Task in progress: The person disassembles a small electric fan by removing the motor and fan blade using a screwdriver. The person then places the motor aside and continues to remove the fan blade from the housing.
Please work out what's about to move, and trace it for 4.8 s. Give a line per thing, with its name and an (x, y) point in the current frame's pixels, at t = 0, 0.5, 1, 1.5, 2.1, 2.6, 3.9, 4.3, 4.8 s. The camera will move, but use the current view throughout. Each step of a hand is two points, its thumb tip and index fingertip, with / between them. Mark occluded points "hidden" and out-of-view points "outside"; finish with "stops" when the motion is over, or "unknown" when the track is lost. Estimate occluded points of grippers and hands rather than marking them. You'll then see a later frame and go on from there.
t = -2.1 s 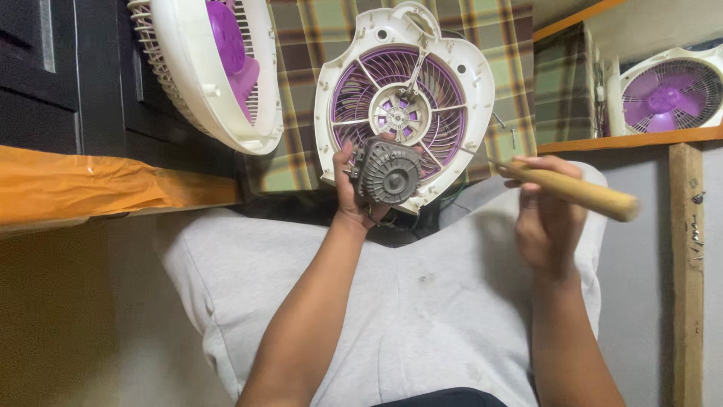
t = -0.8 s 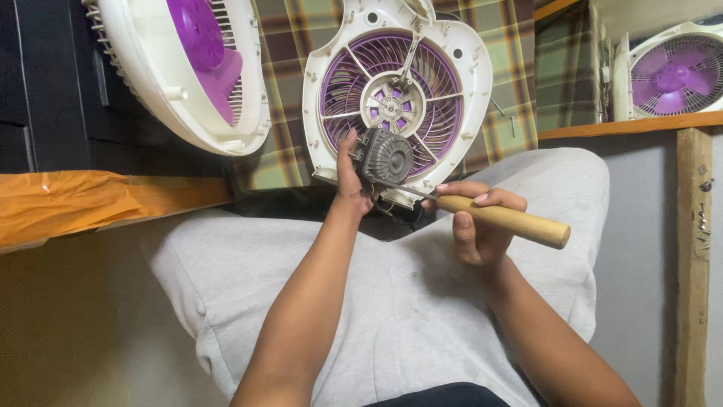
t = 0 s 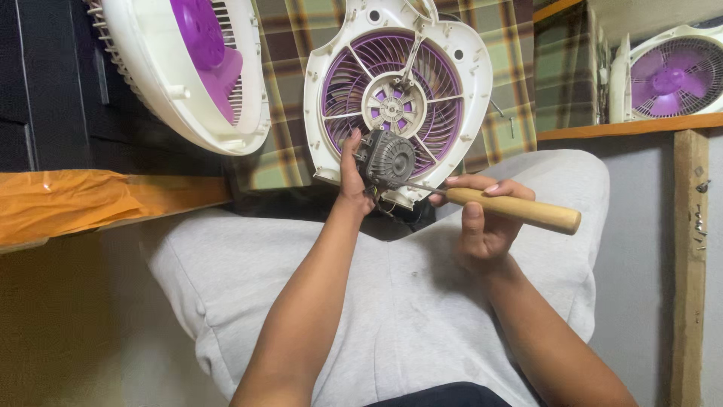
gray metal fan motor: (386, 159) (386, 160) (386, 159) (382, 153) (382, 156) (379, 154) (380, 161) (371, 156) (373, 155)
wooden-handled screwdriver: (483, 201) (480, 204) (479, 203) (471, 200) (474, 196) (478, 198) (507, 201) (475, 211) (495, 192)
left hand: (354, 130)/(390, 133) (354, 131)/(389, 133) (354, 128)/(387, 132) (347, 127)/(385, 128) (348, 126)/(386, 130) (345, 126)/(380, 126) (343, 127)/(384, 129) (336, 126)/(380, 127) (338, 124)/(373, 122)
right hand: (470, 203)/(488, 190) (467, 207)/(485, 193) (459, 204)/(479, 190) (444, 210)/(467, 193) (449, 206)/(472, 187) (463, 200)/(482, 185) (487, 204)/(518, 189) (439, 209)/(468, 198) (478, 185)/(508, 177)

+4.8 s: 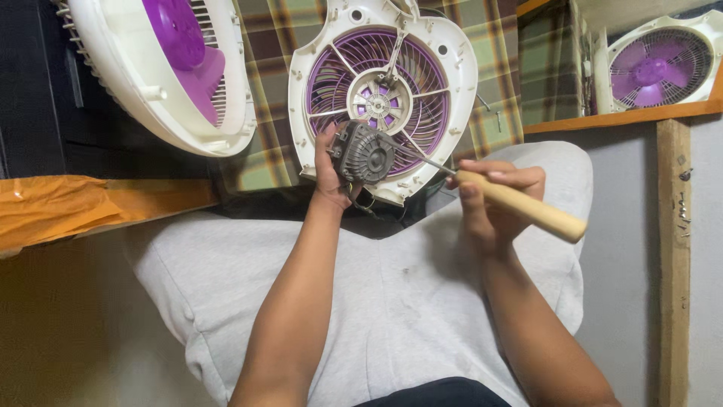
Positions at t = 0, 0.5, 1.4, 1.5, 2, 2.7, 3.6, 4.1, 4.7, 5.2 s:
gray metal fan motor: (364, 154) (371, 148) (386, 166) (390, 167) (412, 161) (411, 166) (410, 171) (396, 173) (369, 155) (378, 167)
wooden-handled screwdriver: (486, 189) (521, 167) (446, 194) (427, 187) (445, 181) (446, 180) (455, 181) (443, 169) (551, 154) (506, 172)
left hand: (328, 123)/(363, 120) (380, 168)/(369, 116) (404, 199)/(377, 127) (407, 202)/(383, 130) (409, 185)/(376, 118) (407, 184)/(395, 130) (393, 190)/(396, 133) (375, 146)/(393, 152) (354, 150)/(356, 133) (383, 162)/(363, 144)
right hand: (469, 182)/(498, 173) (527, 157)/(543, 155) (451, 152)/(436, 166) (421, 166)/(408, 161) (431, 171)/(419, 153) (432, 179)/(433, 159) (425, 194)/(451, 165) (448, 164)/(432, 154) (583, 151)/(574, 142) (504, 177)/(526, 160)

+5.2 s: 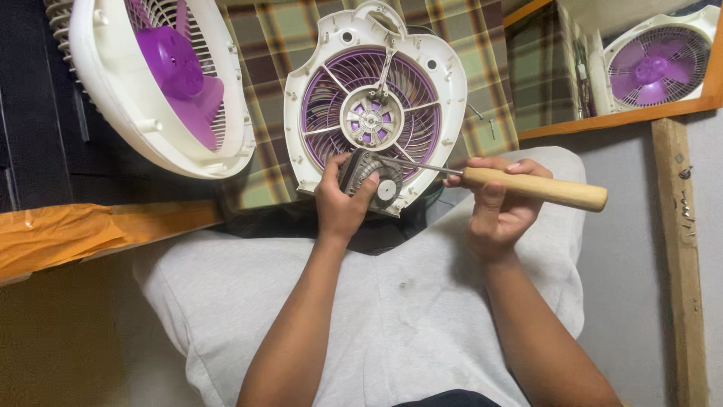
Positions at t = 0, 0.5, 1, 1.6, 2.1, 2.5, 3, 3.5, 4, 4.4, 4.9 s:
gray metal fan motor: (372, 180) (372, 181) (364, 174) (361, 176) (363, 178) (366, 180) (362, 178) (359, 172) (352, 182) (360, 181) (361, 182)
wooden-handled screwdriver: (493, 180) (490, 183) (468, 199) (473, 201) (478, 193) (485, 187) (469, 171) (444, 177) (444, 180) (473, 180) (461, 183)
left hand: (375, 175)/(356, 158) (379, 177)/(358, 159) (371, 172)/(349, 153) (371, 175)/(344, 147) (372, 178)/(346, 150) (376, 182)/(349, 152) (370, 177)/(346, 155) (361, 173)/(343, 152) (322, 160)/(349, 154) (331, 164)/(345, 150) (334, 165)/(345, 151)
right hand: (490, 185)/(512, 167) (488, 186)/(508, 170) (446, 203)/(470, 188) (456, 202)/(472, 192) (465, 192)/(480, 180) (469, 189)/(492, 172) (446, 185)/(461, 160) (430, 185)/(434, 165) (427, 185)/(438, 161) (461, 182)/(470, 163) (453, 183)/(460, 166)

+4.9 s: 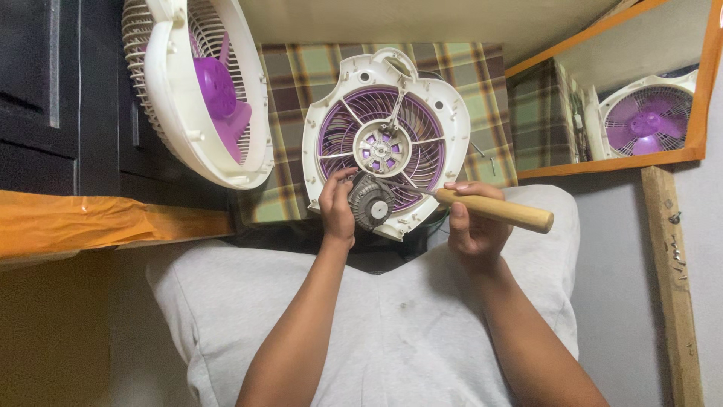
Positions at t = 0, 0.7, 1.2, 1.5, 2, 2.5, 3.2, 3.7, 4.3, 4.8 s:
gray metal fan motor: (371, 201) (371, 199) (371, 198) (371, 196) (369, 199) (366, 198) (364, 196) (365, 197) (368, 193) (349, 180)
wooden-handled screwdriver: (465, 202) (462, 202) (461, 202) (454, 208) (454, 209) (450, 208) (448, 205) (456, 209) (493, 186) (505, 178)
left hand: (347, 183)/(358, 171) (346, 182)/(357, 172) (345, 182)/(359, 171) (344, 183)/(363, 165) (341, 186)/(355, 169) (337, 186)/(353, 169) (332, 184)/(348, 168) (338, 186)/(352, 169) (334, 174)/(353, 170) (326, 172)/(347, 160)
right hand: (458, 202)/(464, 188) (453, 203)/(461, 187) (449, 203)/(457, 188) (433, 207)/(447, 191) (428, 214)/(455, 197) (425, 211)/(450, 195) (427, 203)/(435, 193) (430, 203)/(455, 198) (482, 175)/(494, 178) (506, 172)/(507, 165)

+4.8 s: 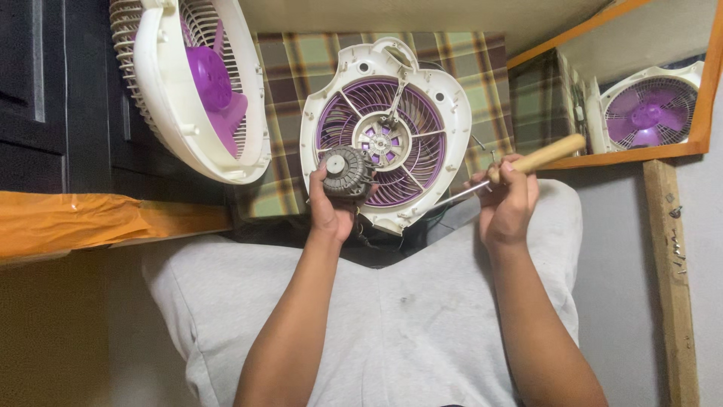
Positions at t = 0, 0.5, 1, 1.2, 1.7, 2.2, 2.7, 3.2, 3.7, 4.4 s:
gray metal fan motor: (347, 174) (379, 193) (392, 197) (393, 194) (395, 202) (367, 187) (363, 183) (388, 186) (401, 158) (392, 140)
wooden-handled screwdriver: (506, 172) (431, 203) (427, 202) (430, 202) (441, 201) (461, 172) (472, 174) (422, 212) (440, 184) (425, 155)
left hand: (324, 166)/(345, 153) (342, 175)/(384, 174) (364, 177)/(402, 185) (365, 181)/(393, 181) (389, 178)/(394, 167) (339, 165)/(374, 165) (332, 165)/(375, 166) (369, 176)/(392, 176) (387, 150)/(390, 148) (382, 141)/(367, 135)
right hand: (507, 165)/(508, 158) (417, 182)/(416, 187) (419, 186)/(403, 181) (421, 187)/(407, 182) (411, 188)/(420, 181) (474, 159)/(452, 169) (473, 172)/(490, 156) (399, 186)/(402, 186) (412, 153)/(411, 159) (398, 134)/(407, 142)

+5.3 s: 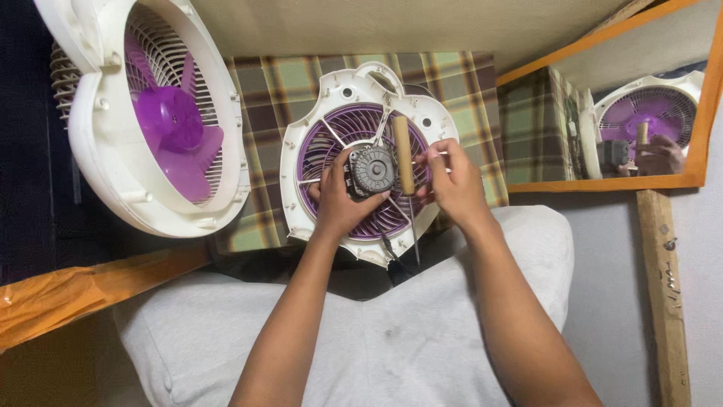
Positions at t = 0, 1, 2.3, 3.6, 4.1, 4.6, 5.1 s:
wooden-handled screwdriver: (408, 184) (494, 159) (449, 174) (416, 223) (406, 231) (412, 226) (401, 218)
right hand: (433, 156)/(429, 157) (522, 138)/(564, 103) (455, 183)/(462, 169) (443, 236)/(434, 236) (431, 257)/(412, 250) (433, 248)/(423, 238) (398, 223)/(413, 208)

